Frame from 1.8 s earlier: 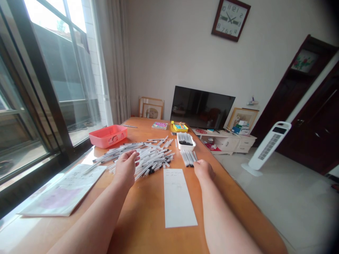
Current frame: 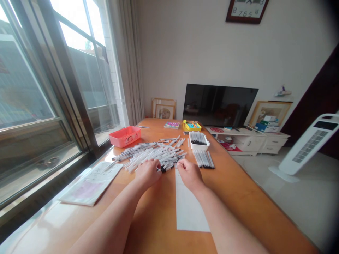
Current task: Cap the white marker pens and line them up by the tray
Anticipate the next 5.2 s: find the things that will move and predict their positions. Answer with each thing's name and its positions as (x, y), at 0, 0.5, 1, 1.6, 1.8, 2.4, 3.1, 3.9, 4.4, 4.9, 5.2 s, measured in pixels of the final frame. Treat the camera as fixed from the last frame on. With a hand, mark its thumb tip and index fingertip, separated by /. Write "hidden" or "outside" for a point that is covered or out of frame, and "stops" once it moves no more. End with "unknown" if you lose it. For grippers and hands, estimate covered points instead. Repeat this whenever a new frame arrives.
white marker pen: hidden hidden hidden hidden hidden hidden (166, 163) (184, 163) (184, 163) (184, 161) (185, 158)
left hand: (156, 173)/(159, 170) (156, 171)/(160, 172) (171, 170)/(176, 164) (176, 175)/(178, 168) (175, 175)/(177, 169) (169, 168)/(175, 163) (165, 157)/(161, 155) (157, 164)/(161, 163) (156, 169)/(158, 169) (160, 156)/(157, 151) (155, 155)/(150, 154)
right hand: (180, 165)/(179, 168) (180, 164)/(178, 167) (188, 162)/(184, 157) (180, 165)/(177, 162) (180, 166)/(177, 166) (181, 162)/(180, 162) (167, 168)/(161, 164) (188, 157)/(187, 160) (188, 157)/(186, 161) (189, 155)/(188, 157) (192, 153)/(192, 155)

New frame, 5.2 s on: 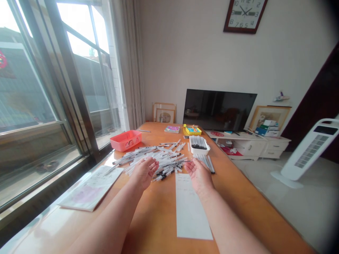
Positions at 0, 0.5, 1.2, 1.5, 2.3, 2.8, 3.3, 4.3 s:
white marker pen: (185, 162) (185, 161) (176, 173) (174, 172) (160, 165) (159, 163) (160, 165) (171, 170)
left hand: (156, 159)/(151, 158) (161, 161)/(156, 160) (177, 179)/(177, 180) (176, 177)/(176, 178) (164, 168)/(163, 165) (162, 168)/(161, 166) (163, 169)/(162, 167) (173, 172)/(170, 177)
right hand: (193, 158)/(193, 160) (194, 157)/(194, 159) (186, 159)/(187, 153) (183, 160)/(178, 158) (181, 172)/(176, 169) (176, 174)/(174, 173) (173, 176)/(172, 175) (180, 167)/(179, 166)

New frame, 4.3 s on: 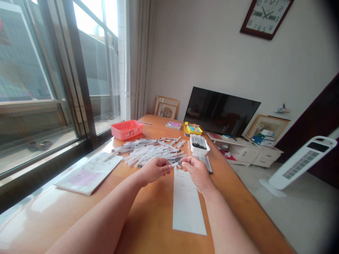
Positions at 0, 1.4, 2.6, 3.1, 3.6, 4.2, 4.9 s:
white marker pen: (173, 164) (172, 167) (174, 164) (174, 162) (178, 158) (177, 158) (181, 159)
right hand: (182, 163)/(181, 161) (179, 165)/(180, 168) (179, 160)/(180, 169) (178, 156)/(179, 166) (184, 154)/(180, 160) (182, 155)/(180, 162) (186, 156)/(184, 163)

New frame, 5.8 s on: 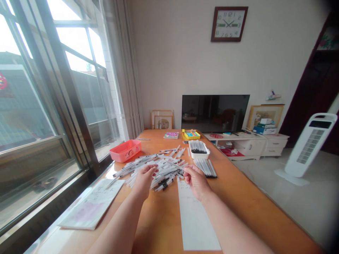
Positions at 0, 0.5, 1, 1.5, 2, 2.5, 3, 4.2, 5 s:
white marker pen: (180, 169) (175, 172) (166, 172) (165, 174) (166, 173) (164, 172) hidden (213, 167) (213, 167)
left hand: (158, 168)/(159, 167) (158, 165)/(159, 164) (160, 165)/(159, 164) (158, 166)/(158, 165) (159, 166)/(159, 164) (152, 165)/(151, 161) (153, 164)/(151, 162) (152, 165)/(152, 165) (154, 177)/(157, 174)
right hand: (185, 169)/(186, 171) (181, 172)/(182, 174) (171, 176)/(172, 177) (171, 178)/(168, 179) (171, 178)/(169, 179) (176, 176)/(179, 183) unknown

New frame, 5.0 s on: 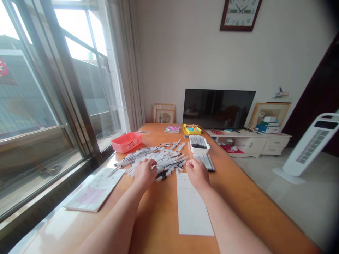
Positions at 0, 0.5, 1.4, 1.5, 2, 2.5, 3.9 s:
left hand: (154, 168)/(157, 165) (162, 166)/(163, 166) (167, 170)/(168, 171) (169, 171)/(169, 173) (166, 170)/(167, 173) (160, 170)/(163, 171) (160, 170)/(161, 170)
right hand: (189, 165)/(187, 167) (188, 165)/(186, 167) (190, 157)/(190, 163) stops

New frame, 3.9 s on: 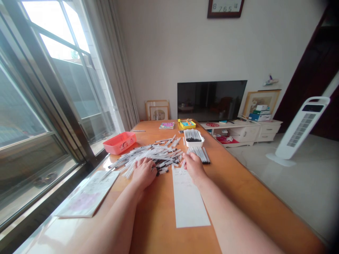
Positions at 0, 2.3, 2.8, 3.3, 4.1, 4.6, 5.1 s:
white marker pen: (183, 164) (193, 161) (193, 161) (194, 161) (167, 170) (167, 168) (168, 166)
thin pen refill: hidden hidden hidden hidden (155, 156) (155, 158) (162, 161)
left hand: (155, 168)/(156, 168) (161, 157)/(160, 154) (183, 153)/(180, 152) unknown
right hand: (183, 153)/(186, 160) (198, 149)/(196, 153) unknown

